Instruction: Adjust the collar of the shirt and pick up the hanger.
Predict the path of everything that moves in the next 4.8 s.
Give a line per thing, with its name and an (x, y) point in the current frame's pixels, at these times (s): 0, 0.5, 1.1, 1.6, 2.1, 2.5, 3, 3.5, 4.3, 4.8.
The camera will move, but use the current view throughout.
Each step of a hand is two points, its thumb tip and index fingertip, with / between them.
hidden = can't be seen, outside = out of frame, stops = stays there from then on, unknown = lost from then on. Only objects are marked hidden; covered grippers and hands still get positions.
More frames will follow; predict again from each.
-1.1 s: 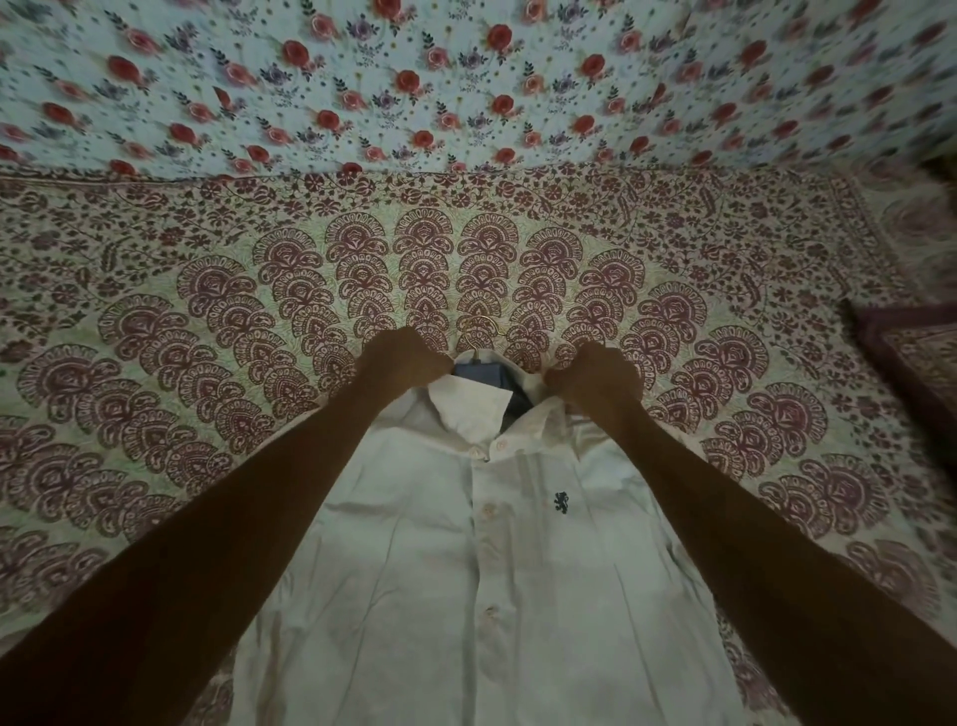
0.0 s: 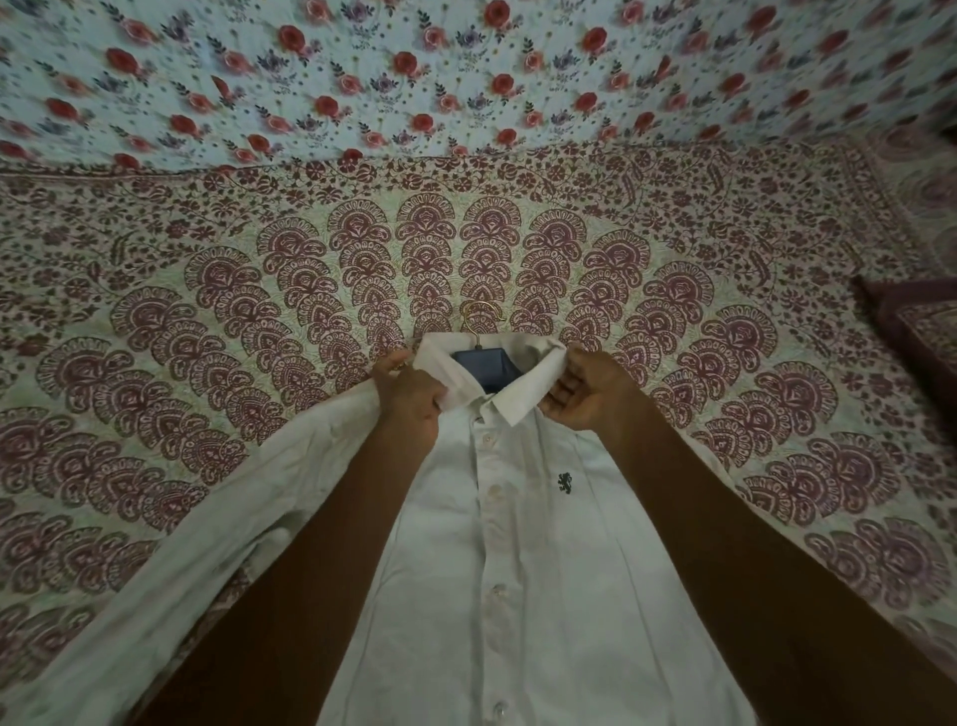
dark blue hanger with metal hook: (483, 365) (483, 365) (483, 365) (483, 365) (473, 310) (472, 304) (479, 303) (479, 304) (503, 259) hidden
left hand: (437, 392)/(405, 349) (515, 324)/(519, 363) (480, 330)/(497, 326) (456, 366)/(451, 372) (461, 351)/(429, 307) (476, 394)/(439, 314) (486, 365)/(484, 350) (518, 364)/(502, 368) (487, 315)/(471, 278) unknown
right hand: (556, 347)/(546, 362) (547, 344)/(538, 363) (550, 370)/(569, 357) (466, 348)/(498, 350) (488, 271)/(487, 279) (492, 266)/(492, 267) (490, 300)/(493, 288) (490, 299)/(493, 289) (519, 268)/(525, 248) unknown

